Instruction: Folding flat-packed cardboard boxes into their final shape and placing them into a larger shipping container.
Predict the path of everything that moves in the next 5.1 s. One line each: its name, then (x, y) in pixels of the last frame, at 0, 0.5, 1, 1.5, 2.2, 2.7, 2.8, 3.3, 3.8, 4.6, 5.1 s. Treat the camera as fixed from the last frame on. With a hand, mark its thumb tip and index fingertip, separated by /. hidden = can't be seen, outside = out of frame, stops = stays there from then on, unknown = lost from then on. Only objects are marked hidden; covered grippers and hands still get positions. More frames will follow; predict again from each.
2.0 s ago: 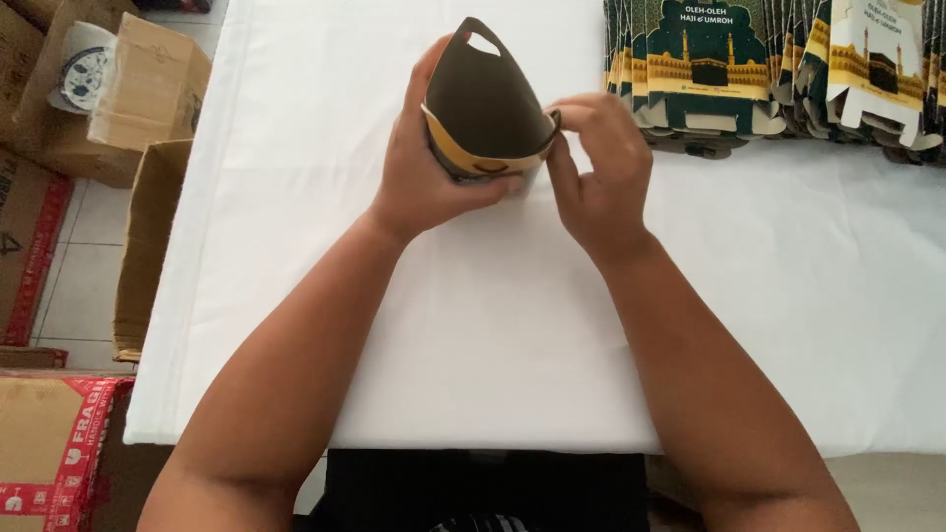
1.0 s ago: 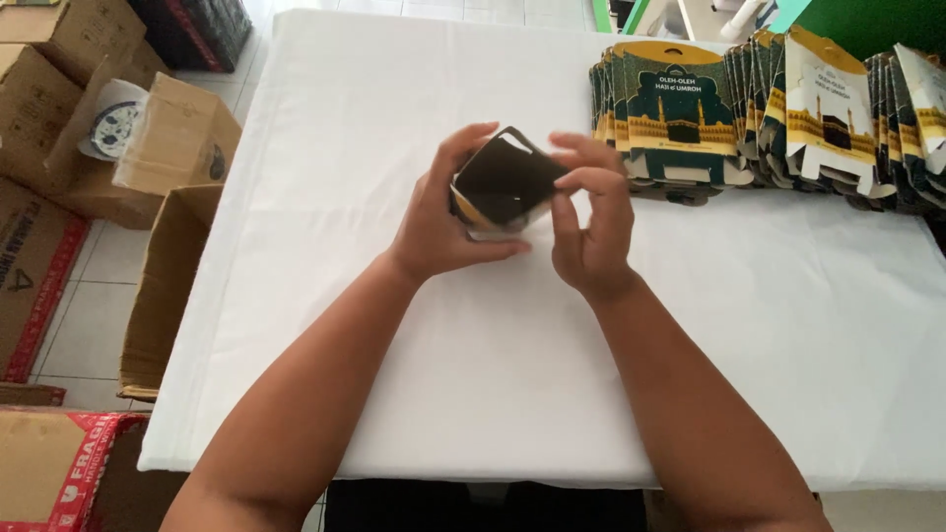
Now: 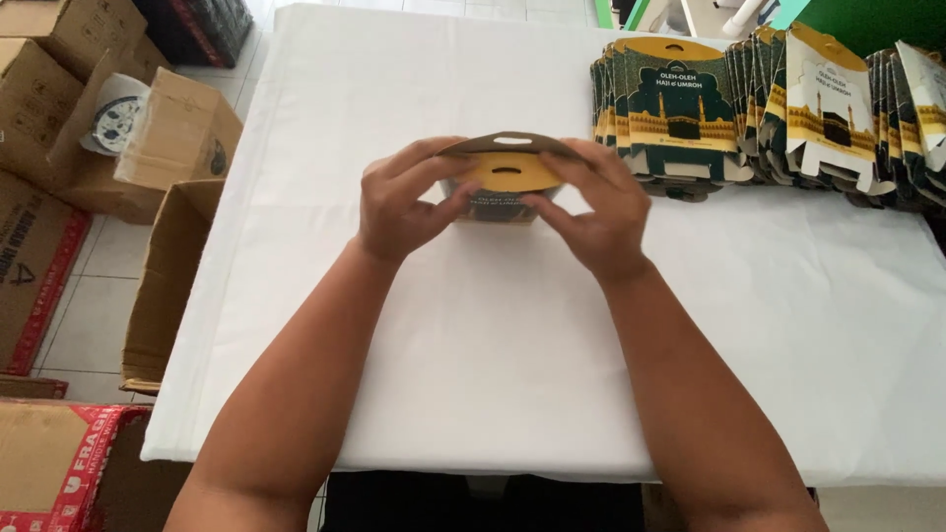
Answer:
green and gold cardboard gift box: (503, 183) (503, 182) (507, 182) (508, 184) (506, 179) (501, 175) (510, 170) (192, 168) hidden hidden hidden
left hand: (482, 181)/(475, 166) (484, 181)/(466, 164) (493, 187)/(458, 119) (480, 177)/(463, 196) (495, 170)/(498, 168) (511, 222)/(449, 115) (496, 195)/(412, 98) (167, 162)/(96, 146) (173, 184)/(110, 157) (511, 202)/(499, 160) (508, 193)/(497, 165)
right hand: (525, 196)/(542, 158) (528, 190)/(552, 152) (525, 194)/(564, 131) (526, 192)/(563, 179) (493, 193)/(510, 136) (531, 177)/(595, 107) (515, 191)/(593, 125) (495, 226)/(492, 194) (493, 221)/(489, 203) unknown

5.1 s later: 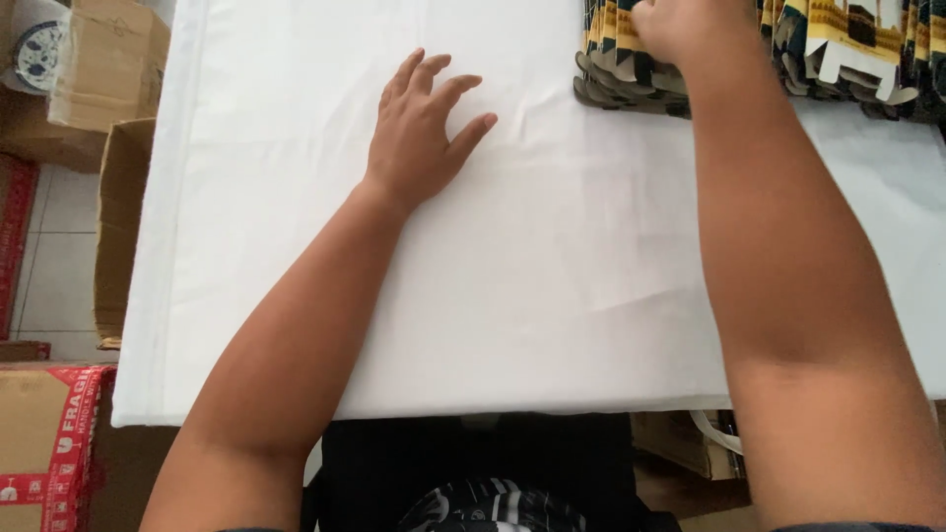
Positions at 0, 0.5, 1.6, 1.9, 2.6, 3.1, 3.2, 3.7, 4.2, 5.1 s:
green and gold cardboard gift box: hidden (673, 5) (497, 76) (502, 93) (491, 88) (483, 76) (498, 75) (512, 89) (507, 91) (521, 68)
left hand: (489, 117)/(476, 83) (412, 46)/(464, 66) (487, 112)/(454, 31) (524, 155)/(464, 4) (519, 151)/outside (503, 124)/(431, 10) (514, 134)/(445, 14) (481, 137)/(456, 53) (447, 91)/(465, 72) (484, 119)/(489, 93)

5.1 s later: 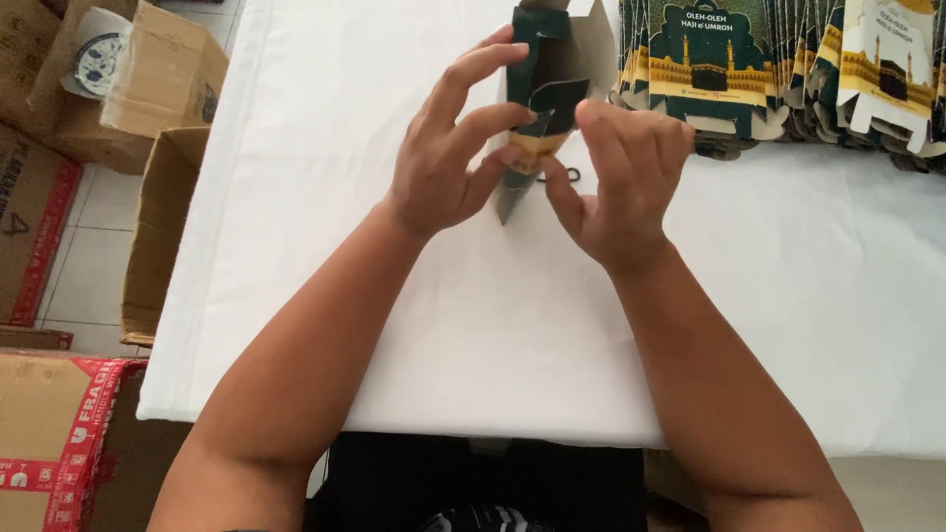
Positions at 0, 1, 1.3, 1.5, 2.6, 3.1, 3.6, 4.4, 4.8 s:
green and gold cardboard gift box: (550, 100) (549, 101) (548, 102) (552, 101) (549, 82) (536, 87) (531, 82) (570, 129) (565, 119)
left hand: (517, 145)/(523, 121) (513, 152)/(518, 138) (512, 147)/(515, 137) (510, 150)/(510, 143) (545, 167)/(519, 137) (540, 158)/(527, 145) (527, 146)/(495, 106) (512, 137)/(533, 133) (518, 125)/(556, 114)
right hand: (549, 163)/(583, 118) (548, 150)/(560, 134) (532, 155)/(537, 135) (522, 159)/(542, 134) (556, 148)/(541, 120) (565, 159)/(580, 147) (523, 212)/(515, 139) (551, 146)/(552, 128) (532, 145)/(554, 127)

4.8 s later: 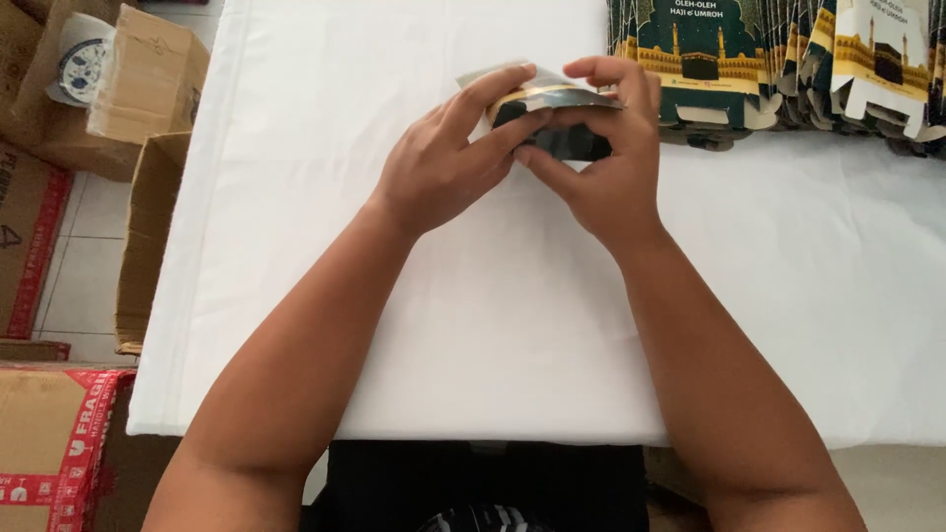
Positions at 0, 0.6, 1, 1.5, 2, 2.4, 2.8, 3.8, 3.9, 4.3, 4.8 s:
green and gold cardboard gift box: (550, 115) (550, 117) (550, 117) (533, 104) (521, 113) (502, 98) (521, 81) (538, 119) (549, 128) (528, 112) (539, 117)
left hand: (503, 122)/(541, 110) (523, 147)/(479, 142) (519, 141)/(484, 135) (487, 128)/(522, 101) (530, 137)/(532, 128) (509, 112)/(505, 117) (494, 106)/(474, 67) (540, 183)/(528, 126) (536, 190)/(539, 146) (532, 174)/(514, 108) (536, 172)/(510, 122)
right hand: (517, 142)/(538, 124) (545, 119)/(552, 121) (542, 132)/(553, 136) (576, 125)/(552, 82) (548, 123)/(539, 88) (530, 131)/(540, 98) (563, 111)/(578, 76) (563, 148)/(576, 62) (583, 123)/(590, 86) (542, 137)/(570, 53) (549, 125)/(574, 60)

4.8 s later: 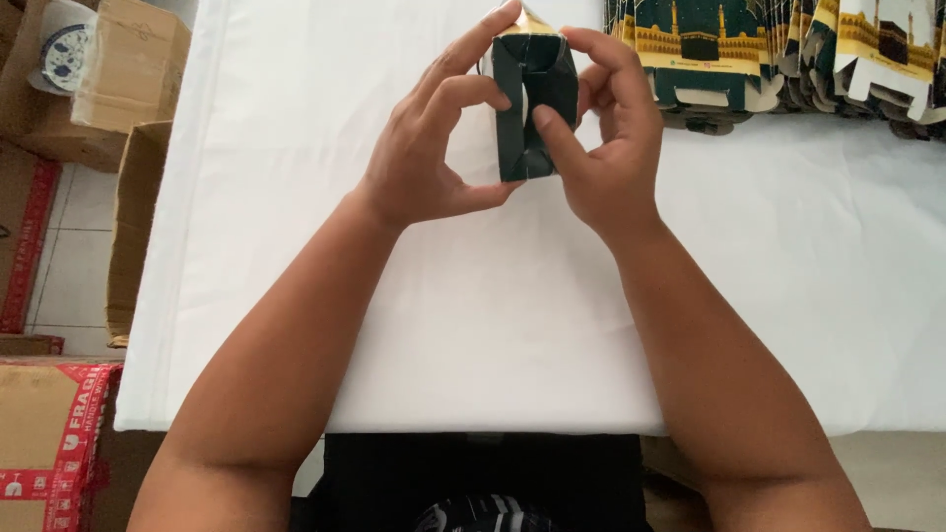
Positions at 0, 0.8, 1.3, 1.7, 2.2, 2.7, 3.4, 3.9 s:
green and gold cardboard gift box: (532, 100) (518, 106) (523, 114) (499, 24) (531, 57) (507, 78) (514, 104) (511, 111)
left hand: (530, 159)/(502, 106) (507, 148)/(480, 75) (506, 170)/(494, 83) (466, 66)/(412, 25) (486, 84)/(417, 2) (526, 142)/(474, 38) (524, 156)/(498, 72) (484, 106)/(484, 56)
right hand: (542, 108)/(568, 39) (536, 140)/(561, 51) (536, 149)/(561, 92) (576, 85)/(684, 1) (585, 68)/(638, 29) (605, 71)/(587, 57) (577, 137)/(567, 96) (556, 115)/(556, 64)

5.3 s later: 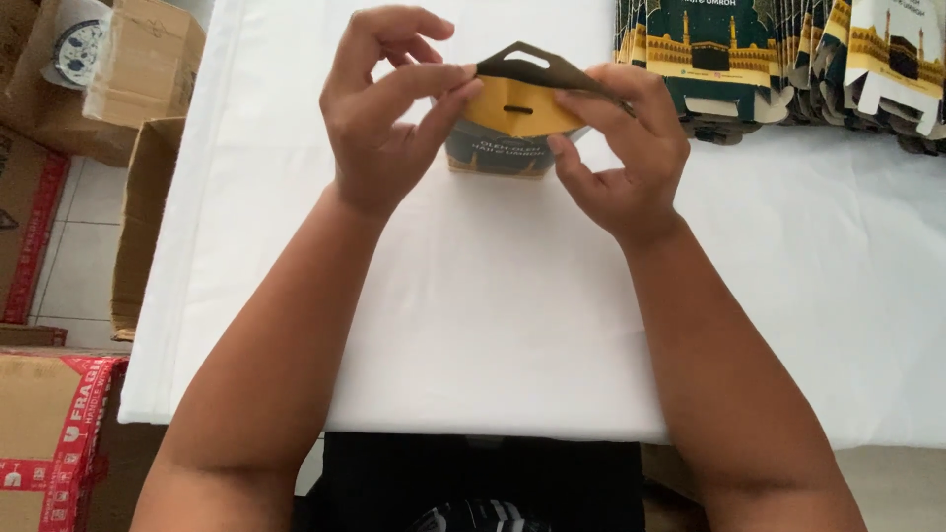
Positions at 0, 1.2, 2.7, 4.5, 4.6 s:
left hand: (474, 72)/(463, 81) (491, 126)/(470, 96) (515, 108)/(521, 101) unknown
right hand: (558, 128)/(564, 95) (563, 124)/(568, 98) (579, 119)/(579, 75) (500, 173)/(497, 143) (499, 160)/(489, 139)

